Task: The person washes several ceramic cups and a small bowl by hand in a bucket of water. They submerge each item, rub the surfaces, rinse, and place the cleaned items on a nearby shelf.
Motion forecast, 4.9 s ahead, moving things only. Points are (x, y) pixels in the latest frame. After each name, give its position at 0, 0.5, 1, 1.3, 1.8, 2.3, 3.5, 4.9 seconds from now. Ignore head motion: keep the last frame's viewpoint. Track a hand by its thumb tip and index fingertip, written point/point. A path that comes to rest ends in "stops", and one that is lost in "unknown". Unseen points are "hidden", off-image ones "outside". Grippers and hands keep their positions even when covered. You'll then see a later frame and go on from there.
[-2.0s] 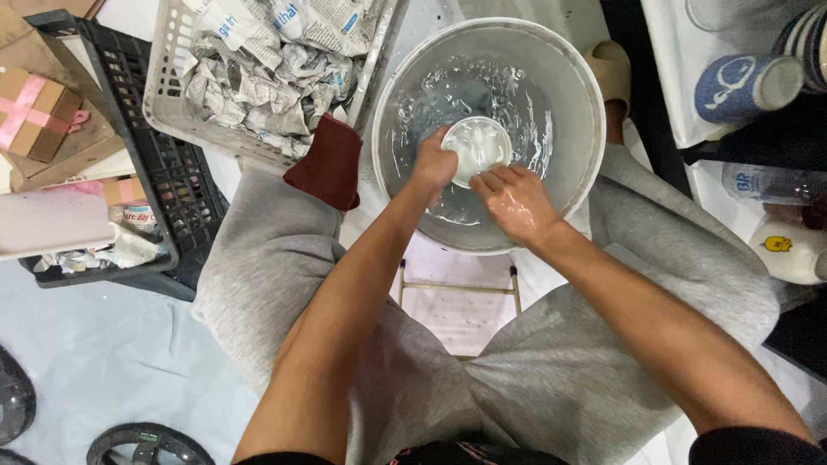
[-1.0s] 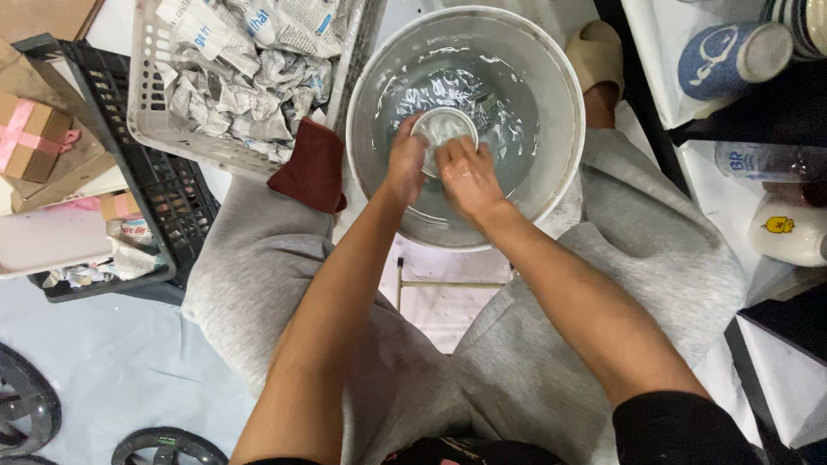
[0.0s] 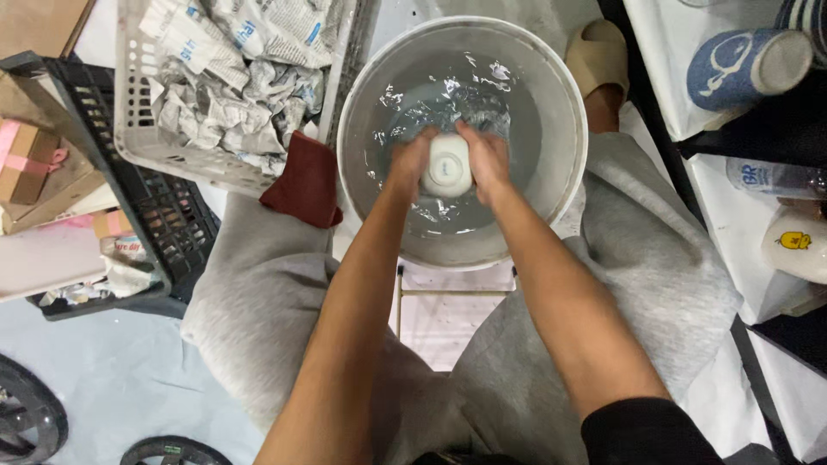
small white ceramic cup with yellow and pink spots: (447, 165) (445, 162) (460, 147) (450, 148) (457, 168) (443, 168) (449, 169) (450, 168)
left hand: (433, 124)/(433, 141) (420, 122)/(428, 133) (465, 131)/(457, 112) (426, 119)/(424, 121) (451, 127)/(458, 138) (436, 132)/(444, 148) (434, 128)/(443, 129) (438, 135)/(454, 148)
right hand: (461, 123)/(454, 136) (439, 124)/(450, 140) (489, 113)/(470, 123) (453, 122)/(439, 123) (464, 121)/(459, 143) (431, 166)/(427, 160) (463, 117)/(456, 135) (437, 142)/(442, 148)

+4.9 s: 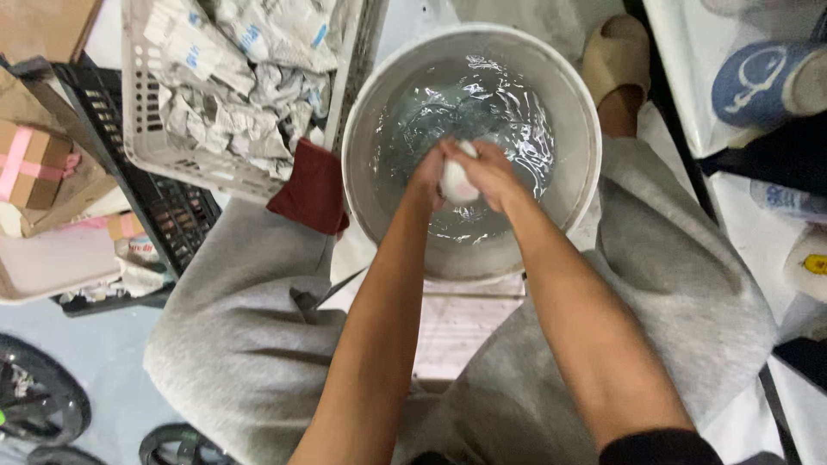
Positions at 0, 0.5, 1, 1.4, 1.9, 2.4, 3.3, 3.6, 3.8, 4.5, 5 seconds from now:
small white ceramic cup with yellow and pink spots: (460, 174) (440, 175) (456, 146) (463, 153) (458, 164) (441, 158) (455, 157) (467, 166) (473, 156) (465, 133) (439, 156)
left hand: (448, 140)/(464, 153) (446, 149)/(450, 158) (441, 165)/(429, 158) (447, 152)/(458, 143) (439, 138)/(459, 145) (414, 137)/(442, 138) (445, 129)/(464, 139) (458, 152)/(463, 157) (456, 152)/(462, 157) (430, 142)/(435, 102) (440, 182)/(422, 124)
right hand: (446, 150)/(452, 154) (435, 198)/(446, 194) (458, 194)/(457, 186) (441, 183)/(447, 178) (479, 127)/(476, 143) (439, 174)/(435, 158) (448, 199)/(447, 186) (450, 206)/(462, 176) (462, 201)/(463, 185) (463, 177)/(436, 153) (444, 213)/(435, 184)

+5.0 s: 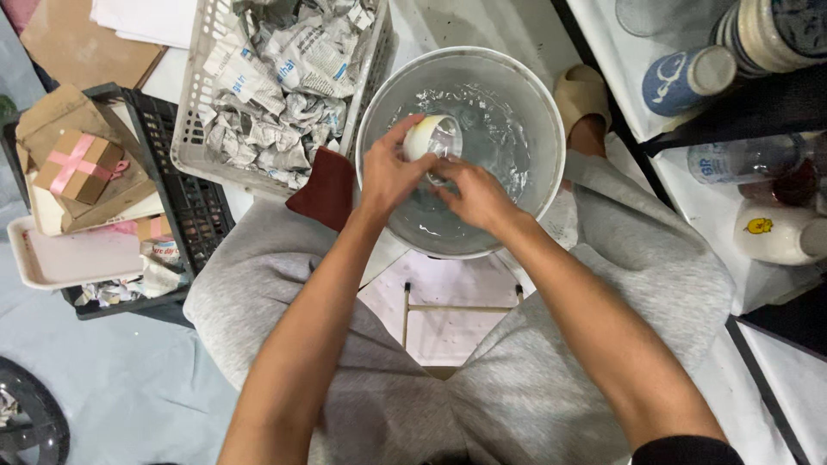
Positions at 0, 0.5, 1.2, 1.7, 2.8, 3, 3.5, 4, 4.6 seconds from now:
small white ceramic cup with yellow and pink spots: (433, 141) (457, 132) (473, 131) (440, 150) (451, 143) (448, 142) (464, 165) (455, 167) (441, 153)
left hand: (433, 157)/(420, 117) (447, 170)/(457, 102) (436, 178)/(450, 81) (421, 129)/(432, 132) (420, 113)/(442, 126) (400, 101)/(425, 120) (403, 120)/(412, 134) (419, 129)/(430, 145) (410, 118)/(433, 130)
right hand: (437, 190)/(430, 167) (480, 156)/(488, 126) (505, 127)/(501, 85) (461, 171)/(448, 101) (445, 142)/(459, 120) (435, 158)/(461, 117) (443, 171)/(470, 147) (438, 171)/(467, 149) (443, 156)/(457, 127)

